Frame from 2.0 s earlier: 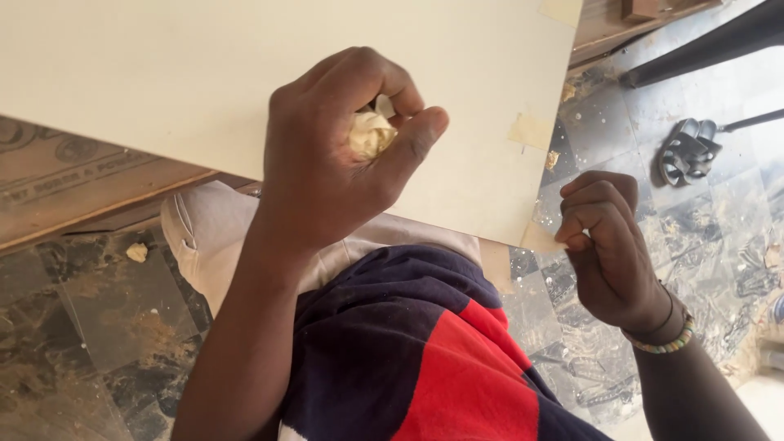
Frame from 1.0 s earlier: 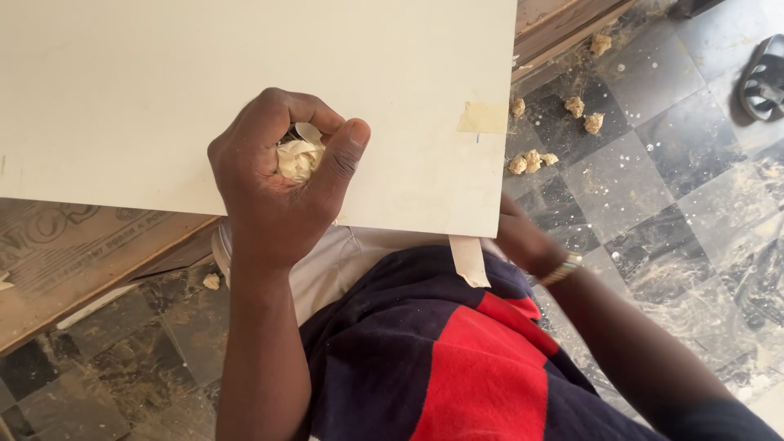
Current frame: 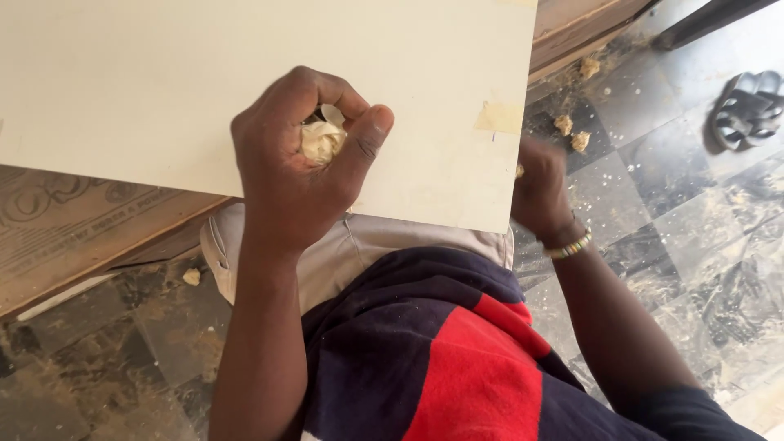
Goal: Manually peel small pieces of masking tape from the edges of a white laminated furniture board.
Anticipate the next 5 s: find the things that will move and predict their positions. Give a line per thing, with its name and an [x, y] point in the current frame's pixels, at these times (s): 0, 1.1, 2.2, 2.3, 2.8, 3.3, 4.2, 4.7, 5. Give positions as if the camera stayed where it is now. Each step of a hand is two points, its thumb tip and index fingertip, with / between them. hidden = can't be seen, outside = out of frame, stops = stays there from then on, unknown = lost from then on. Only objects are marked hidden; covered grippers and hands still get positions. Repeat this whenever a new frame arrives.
white laminated board: [257, 98] [233, 75] [177, 99] [180, 105] [47, 107] stops
crumpled wad of masking tape: [322, 140] [347, 186] [75, 133] [73, 108] [82, 101] [96, 109] [85, 264] [133, 351] [209, 280]
strip of masking tape: [499, 116] [499, 116] [499, 116] [268, 209] [281, 213] [212, 120] hidden hidden hidden
strip of masking tape: [279, 132] [279, 132] [279, 132] [279, 132] [279, 132] hidden hidden hidden [188, 172]
left hand: [388, 111]/[357, 125] [408, 168]/[357, 177] [50, 85]/[3, 71] [48, 84]/[40, 86] [46, 68]/[59, 85] [66, 59]/[64, 71] [135, 225]/[127, 234] [164, 297]/[137, 298] [231, 235]/[202, 239]
right hand: [479, 162]/[486, 152] [576, 40]/[538, 43] [302, 223]/[297, 242] [296, 231]/[292, 234] [305, 230]/[313, 253] [227, 163]/[259, 169] [182, 155]/[183, 81] [286, 215]/[277, 121] [263, 153]/[261, 117]

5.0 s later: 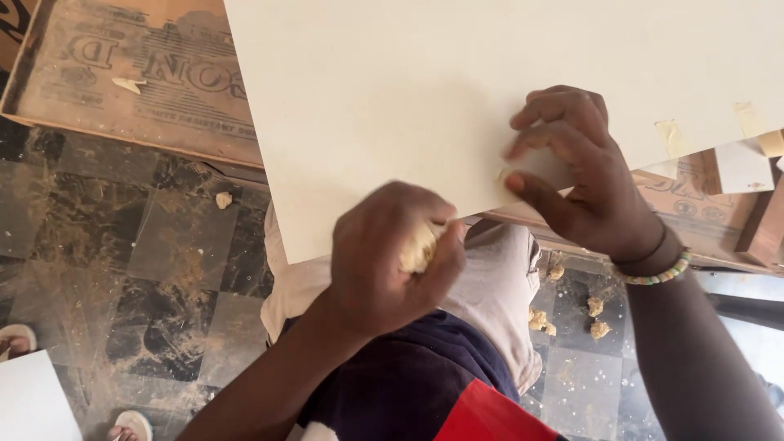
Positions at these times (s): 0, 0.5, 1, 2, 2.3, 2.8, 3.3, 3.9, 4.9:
white laminated board: [478, 86] [478, 86] [478, 86] [478, 86] [478, 86] [478, 86] [461, 48] [419, 164] [457, 152]
crumpled wad of masking tape: [418, 249] [411, 248] [404, 253] [452, 260] [458, 258] hidden hidden hidden [326, 256]
strip of masking tape: [505, 178] [525, 214] [522, 231] [522, 231] [522, 231] [522, 231] [522, 231] [522, 231] hidden
strip of masking tape: hidden hidden hidden hidden [622, 192] [608, 209] [608, 209] [608, 209] hidden
left hand: [459, 229]/[446, 219] [451, 232]/[433, 213] [446, 234]/[432, 222] [466, 227]/[463, 226] [462, 227]/[464, 228] [476, 252]/[455, 220] [418, 150]/[431, 114] [263, 243]/[268, 229] [357, 237]/[360, 241]
right hand: [500, 185]/[516, 160] [553, 200]/[556, 212] [567, 212]/[625, 152] [612, 166]/[615, 167] [644, 178]/[643, 192] [737, 171]/[761, 173] [713, 110]/[736, 77] [612, 273]/[639, 235] [475, 233]/[464, 235]

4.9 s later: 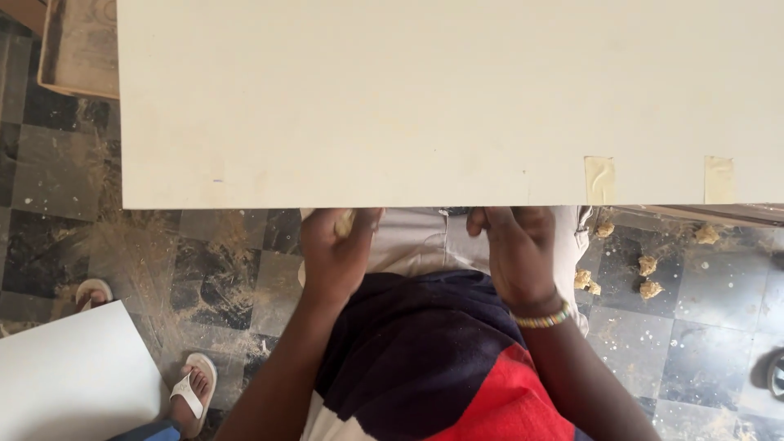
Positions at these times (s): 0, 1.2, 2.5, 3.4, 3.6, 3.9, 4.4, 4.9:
crumpled wad of masking tape: [344, 223] hidden hidden hidden hidden hidden outside outside
strip of masking tape: [599, 179] [599, 179] [599, 179] [599, 179] [599, 179] [599, 179] [531, 227] [504, 244]
strip of masking tape: [719, 179] [719, 179] [719, 179] [719, 179] [645, 235] [586, 234] [584, 264] hidden
right hand: [496, 196]/[484, 199] [506, 215]/[569, 143] [586, 236]/[670, 177] [629, 286]/[632, 285] [728, 271]/[667, 234] [623, 218]/[608, 214] [570, 262]/[537, 214] [521, 250]/[523, 253]

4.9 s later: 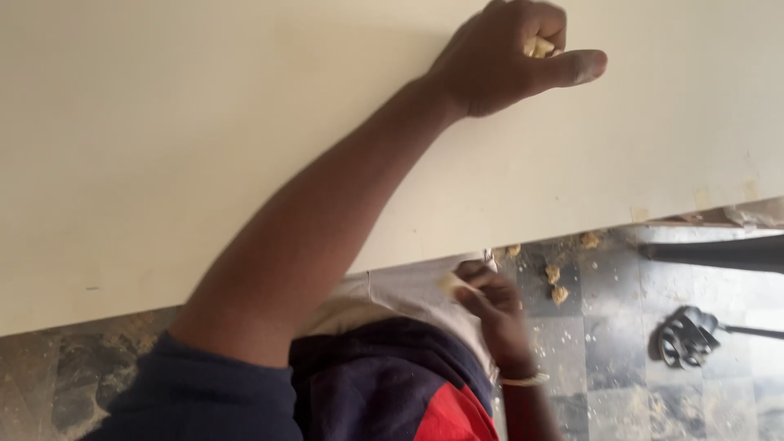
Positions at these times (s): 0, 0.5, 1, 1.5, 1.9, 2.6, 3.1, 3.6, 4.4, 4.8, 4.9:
white laminated board: [392, 141] [392, 141] [392, 141] [392, 141] [392, 141] [392, 141] [392, 141] [392, 141] [392, 141] [443, 125] [403, 130]
crumpled wad of masking tape: [540, 48] [550, 92] [532, 85] [532, 88] [531, 88] [529, 75] [544, 80] [532, 66] hidden hidden hidden
strip of masking tape: [638, 214] [638, 214] hidden hidden hidden hidden [484, 265] hidden hidden hidden hidden
left hand: [594, 71]/[544, 71] [614, 108]/[575, 107] [560, 82]/[537, 86] [558, 87]/[537, 90] [557, 90]/[535, 91] [552, 88]/[537, 85] [591, 102]/[551, 94] [577, 79]/[554, 82] [533, 265]/[541, 245] [518, 256]/[529, 244] [501, 254]/[513, 240]
right hand: [466, 288]/[469, 290] [551, 125]/[600, 86] [595, 243]/[649, 190] [589, 230]/[642, 210] [631, 211]/[639, 213] [605, 222]/[601, 232] [502, 280]/[502, 277] [557, 134]/[553, 112] [764, 146]/[760, 155] unknown

